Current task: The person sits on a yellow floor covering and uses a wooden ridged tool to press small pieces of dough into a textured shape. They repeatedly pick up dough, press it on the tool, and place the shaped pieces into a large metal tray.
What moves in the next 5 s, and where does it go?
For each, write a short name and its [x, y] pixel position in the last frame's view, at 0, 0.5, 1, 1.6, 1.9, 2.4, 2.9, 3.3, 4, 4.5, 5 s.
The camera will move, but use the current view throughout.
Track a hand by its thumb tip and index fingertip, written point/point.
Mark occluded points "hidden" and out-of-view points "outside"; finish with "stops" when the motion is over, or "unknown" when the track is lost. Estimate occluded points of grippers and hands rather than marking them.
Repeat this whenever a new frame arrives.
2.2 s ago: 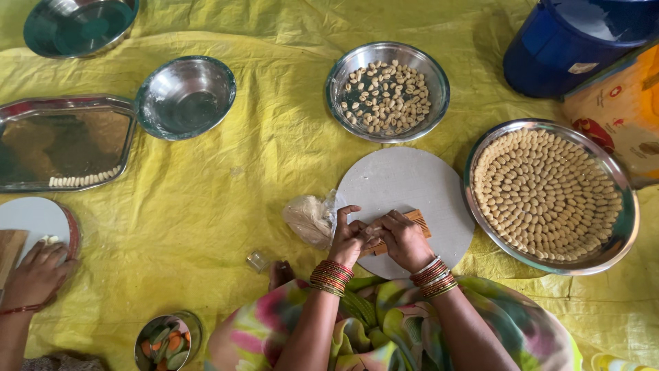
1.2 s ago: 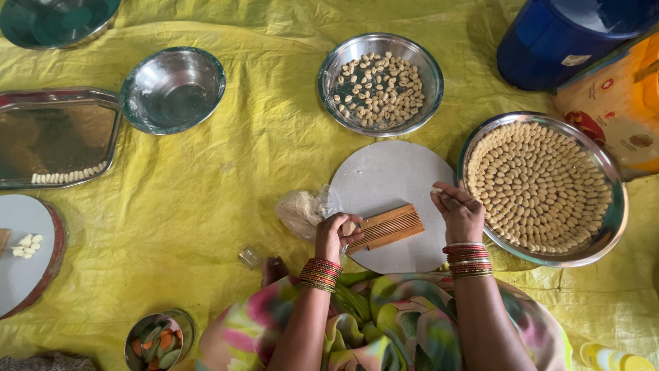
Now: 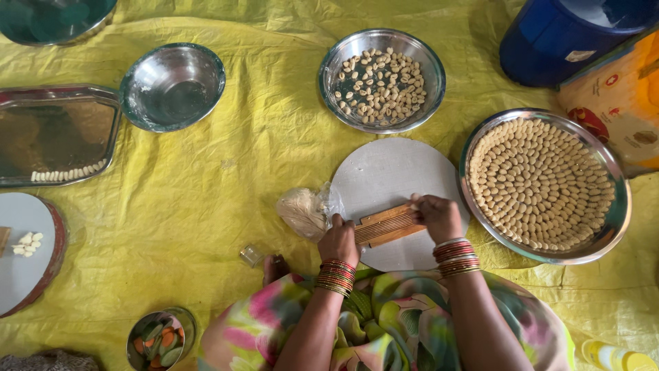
small dough piece: hidden hidden hidden [380, 225] [387, 223] [392, 223] [394, 222] hidden hidden hidden hidden
left hand: [349, 241]/[350, 230] [350, 237]/[349, 233] [350, 238]/[351, 232] [352, 243]/[350, 231] [351, 243]/[350, 231] [356, 245]/[351, 231] [354, 243]/[351, 229] [352, 225]/[348, 219] [365, 230]/[358, 206] [369, 232]/[358, 198] [371, 227]/[367, 208]
right hand: [414, 201]/[410, 205] [369, 232]/[368, 224] [368, 231]/[371, 223] [381, 224]/[386, 218] [390, 222]/[394, 216] [400, 220]/[400, 215] [392, 224]/[394, 216] [367, 272]/[363, 265] [371, 242]/[362, 223] [376, 234]/[371, 228] [389, 216]/[384, 210]

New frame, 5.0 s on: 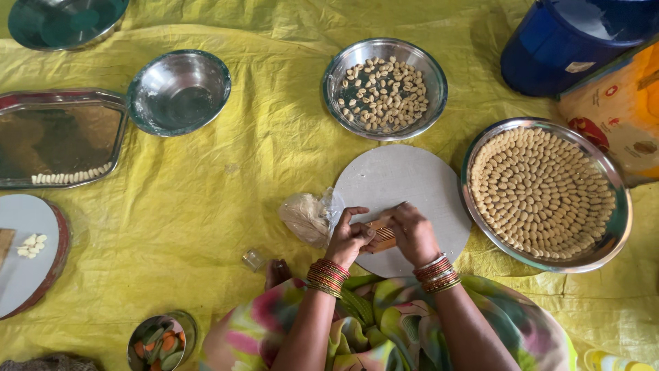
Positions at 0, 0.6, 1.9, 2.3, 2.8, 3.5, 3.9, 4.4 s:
small dough piece: hidden [417, 201] hidden hidden [383, 230] [394, 226] [398, 223] [400, 225]
left hand: [372, 231]/[368, 212] [359, 224]/[356, 223] [350, 246]/[350, 236] stops
right hand: [390, 220]/[385, 213] [418, 201]/[418, 199] [405, 219]/[403, 213] [377, 232]/[378, 225] [382, 229]/[386, 222] [397, 224]/[400, 218] [403, 222]/[408, 220] [410, 216]/[409, 213]

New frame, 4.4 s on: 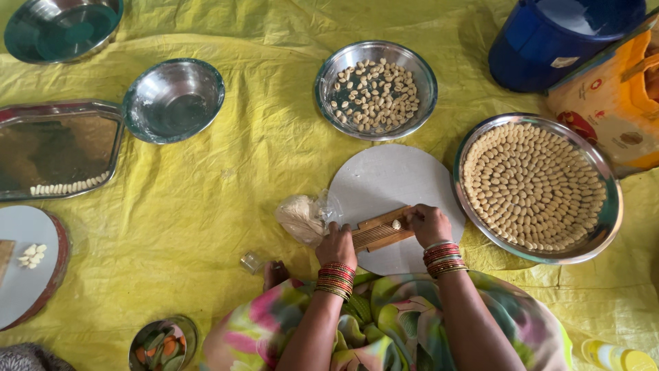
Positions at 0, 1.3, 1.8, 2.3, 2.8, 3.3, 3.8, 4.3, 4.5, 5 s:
small dough piece: [396, 225] hidden [412, 220] hidden hidden hidden hidden hidden hidden hidden
left hand: [346, 247]/[346, 234] [347, 247]/[345, 233] [347, 247]/[346, 234] [347, 246]/[346, 232] [357, 245]/[346, 232] [363, 232]/[356, 207] [371, 232]/[375, 221] [369, 235]/[366, 216] [363, 237]/[356, 208] [365, 233]/[355, 210]
right hand: [407, 216]/[405, 213] [397, 222]/[405, 214] [415, 216]/[416, 210] [410, 213]/[407, 210] [375, 273]/[371, 272] [375, 236]/[370, 209] [375, 243]/[370, 231] [376, 237]/[368, 230] [377, 231]/[371, 223] [405, 206]/[408, 198]

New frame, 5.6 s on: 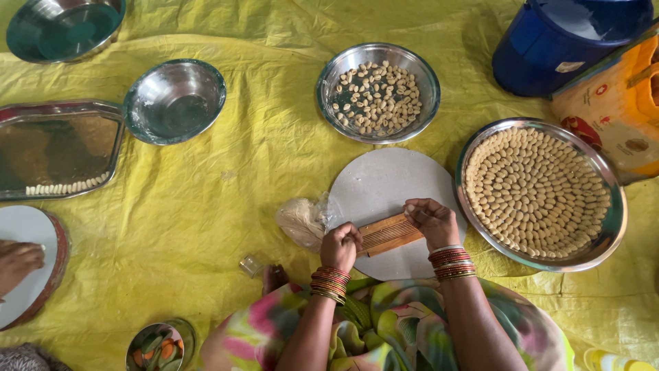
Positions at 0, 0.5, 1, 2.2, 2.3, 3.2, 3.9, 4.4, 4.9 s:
left hand: [345, 241]/[359, 241] [350, 249]/[347, 234] [350, 245]/[350, 237] [350, 251]/[349, 237] [349, 250]/[348, 236] [346, 242]/[346, 237] [346, 240]/[345, 237] [358, 259]/[346, 240] [352, 255]/[347, 237]
right hand: [411, 206]/[408, 204] [387, 227]/[389, 221] [371, 237]/[375, 230] [392, 229]/[399, 225] [393, 229]/[401, 225] [389, 230]/[395, 225] [394, 230]/[397, 224] [393, 232]/[385, 227] [362, 277]/[356, 259]

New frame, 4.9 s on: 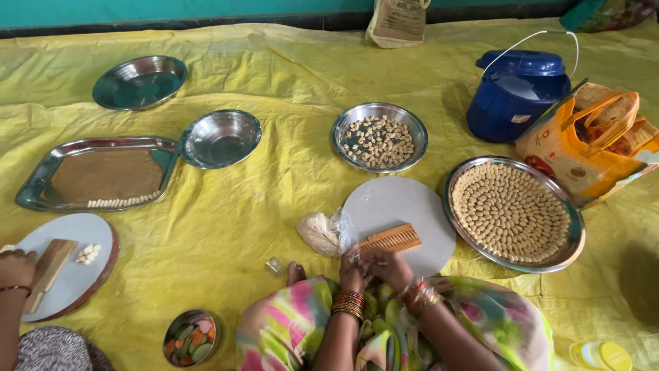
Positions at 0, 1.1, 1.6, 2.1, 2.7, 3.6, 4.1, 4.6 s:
ridged wooden comb tool: [386, 242] [386, 242] [386, 242] [386, 242] [386, 242] [382, 255] [389, 256] [389, 254]
left hand: [361, 255]/[357, 242] [366, 294]/[370, 283] [374, 280]/[367, 267] [374, 272]/[364, 259] [376, 282]/[376, 267] [367, 265]/[370, 253] [370, 268]/[366, 243] [383, 269]/[366, 245]
right hand: [370, 267]/[365, 254] [384, 312]/[379, 302] [394, 284]/[386, 275] [391, 270]/[384, 260] [433, 223]/[434, 216] [399, 243]/[395, 239] [412, 236]/[412, 241] [413, 232]/[409, 230]

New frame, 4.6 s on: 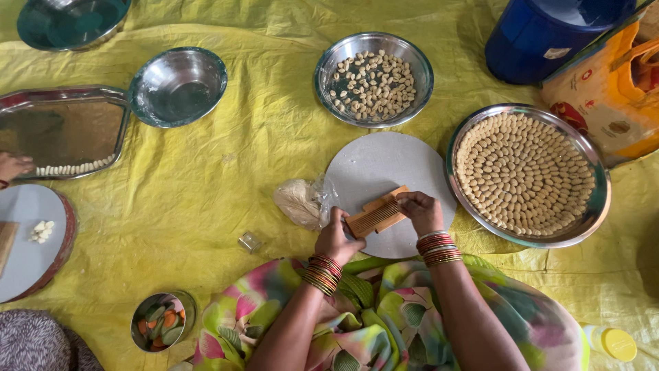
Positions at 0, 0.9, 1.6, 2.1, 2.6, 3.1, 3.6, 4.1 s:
small dough piece: hidden hidden [365, 220] [373, 216] [379, 214] [382, 213] [374, 215] [373, 217]
left hand: [364, 244]/[345, 216] [349, 217]/[346, 227] [350, 218]/[347, 229] [351, 218]/[347, 230] [351, 218]/[346, 231] [349, 220]/[344, 233] stops
right hand: [402, 198]/[397, 196] [361, 219]/[361, 213] [369, 221]/[367, 215] [375, 217]/[376, 210] [386, 214]/[385, 207] [389, 212]/[390, 209] [373, 216]/[378, 208] [375, 219]/[381, 208]

